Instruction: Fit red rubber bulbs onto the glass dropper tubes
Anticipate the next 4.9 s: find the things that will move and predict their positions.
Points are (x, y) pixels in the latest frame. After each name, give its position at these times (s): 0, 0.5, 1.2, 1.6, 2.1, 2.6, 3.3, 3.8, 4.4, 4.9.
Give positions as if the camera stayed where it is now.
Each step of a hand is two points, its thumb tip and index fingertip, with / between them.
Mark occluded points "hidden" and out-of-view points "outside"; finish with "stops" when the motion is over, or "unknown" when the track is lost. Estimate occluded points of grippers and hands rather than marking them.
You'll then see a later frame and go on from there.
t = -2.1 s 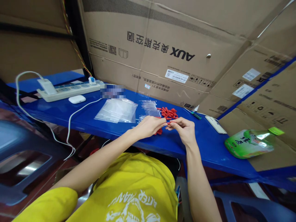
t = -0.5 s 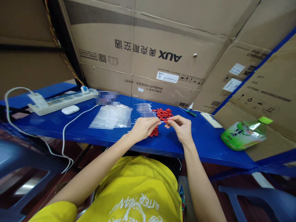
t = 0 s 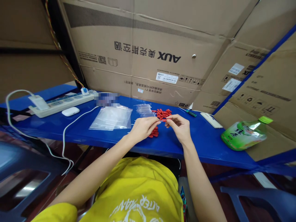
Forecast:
red rubber bulb: (165, 120) (154, 121) hidden hidden hidden hidden hidden hidden hidden hidden
clear glass dropper tube: (160, 121) (147, 121) hidden hidden hidden hidden hidden hidden hidden hidden
left hand: (160, 123)/(159, 125) (145, 111)/(145, 106) (144, 109)/(144, 107) (143, 110)/(145, 109) (144, 111)/(145, 110) (144, 112)/(145, 110) (146, 115)/(147, 112) stops
right hand: (166, 119)/(166, 120) (159, 116)/(159, 117) (158, 115)/(155, 115) (156, 118)/(155, 119) (156, 118)/(155, 119) (162, 112)/(159, 111) (157, 117)/(156, 116) (158, 116)/(158, 117) (157, 114)/(157, 115) (157, 118)/(156, 117)

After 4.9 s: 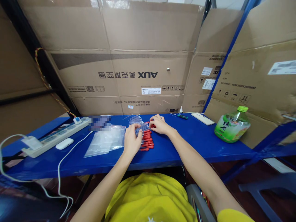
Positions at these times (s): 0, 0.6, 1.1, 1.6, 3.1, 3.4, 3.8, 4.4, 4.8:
red rubber bulb: hidden hidden hidden hidden hidden hidden (155, 121) (150, 128) (150, 128)
left hand: (140, 130)/(140, 128) (140, 129)/(140, 125) (144, 130)/(145, 132) (140, 128)/(142, 130) (142, 129)/(143, 134) (142, 129)/(144, 133) (144, 129)/(145, 134) (146, 131)/(146, 136) (146, 131)/(146, 136)
right hand: (151, 129)/(150, 129) (146, 125)/(147, 125) (142, 130)/(146, 128) (150, 114)/(151, 119) (165, 117)/(161, 117) (165, 114)/(163, 114) (152, 123)/(154, 121) (151, 130)/(151, 130) (150, 130)/(150, 130)

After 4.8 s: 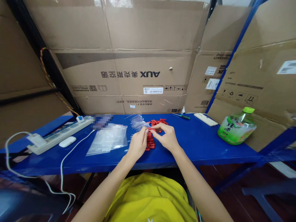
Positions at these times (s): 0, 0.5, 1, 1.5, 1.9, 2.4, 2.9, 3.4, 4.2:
red rubber bulb: (151, 128) (152, 129) (152, 131) (152, 131) (153, 132) (154, 131) (156, 131) stops
clear glass dropper tube: (145, 129) (146, 130) (146, 132) (146, 132) (147, 133) (148, 133) (150, 133) stops
left hand: (148, 131)/(147, 136) (149, 132)/(148, 138) (149, 133)/(148, 138) (150, 134)/(149, 139) (151, 135)/(150, 140) (152, 134)/(152, 137) (153, 135)/(152, 138) stops
right hand: (152, 130)/(151, 130) (152, 131)/(152, 131) (151, 132)/(152, 130) (151, 133)/(152, 131) (152, 134)/(152, 132) (152, 134)/(152, 131) (157, 131)/(158, 129) (156, 134)/(158, 132) (155, 136)/(156, 132)

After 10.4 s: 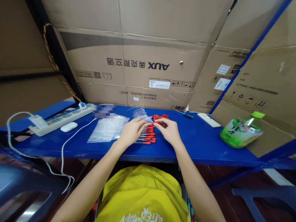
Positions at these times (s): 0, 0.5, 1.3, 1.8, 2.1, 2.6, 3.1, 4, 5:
clear glass dropper tube: hidden hidden hidden (129, 108) (134, 109) (143, 111) (145, 111) (149, 107) (150, 109)
left hand: (147, 124)/(147, 127) (143, 123)/(145, 122) (140, 122)/(142, 122) (138, 121)/(140, 122) (138, 121)/(140, 121) (139, 121)/(141, 121) (145, 113)/(145, 113) (148, 106)/(148, 107) (150, 109)/(150, 112)
right hand: (154, 124)/(154, 123) (155, 127)/(152, 125) (145, 110)/(141, 111) (132, 110)/(128, 109) (137, 111)/(135, 110) (145, 114)/(144, 113) (147, 114)/(144, 113) (160, 108)/(160, 108) (164, 114)/(165, 114)

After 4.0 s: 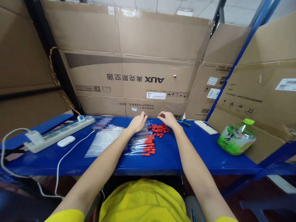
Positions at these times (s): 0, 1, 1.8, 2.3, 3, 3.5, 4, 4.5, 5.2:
red rubber bulb: hidden hidden (162, 118) (155, 117) (152, 118) stops
left hand: (147, 116)/(146, 117) (149, 119)/(149, 122) (148, 119)/(149, 121) (148, 119)/(148, 122) (147, 119)/(148, 122) stops
right hand: (158, 118)/(158, 118) (162, 123)/(163, 124) (162, 118)/(160, 119) (153, 117)/(154, 117) (152, 118)/(153, 119) stops

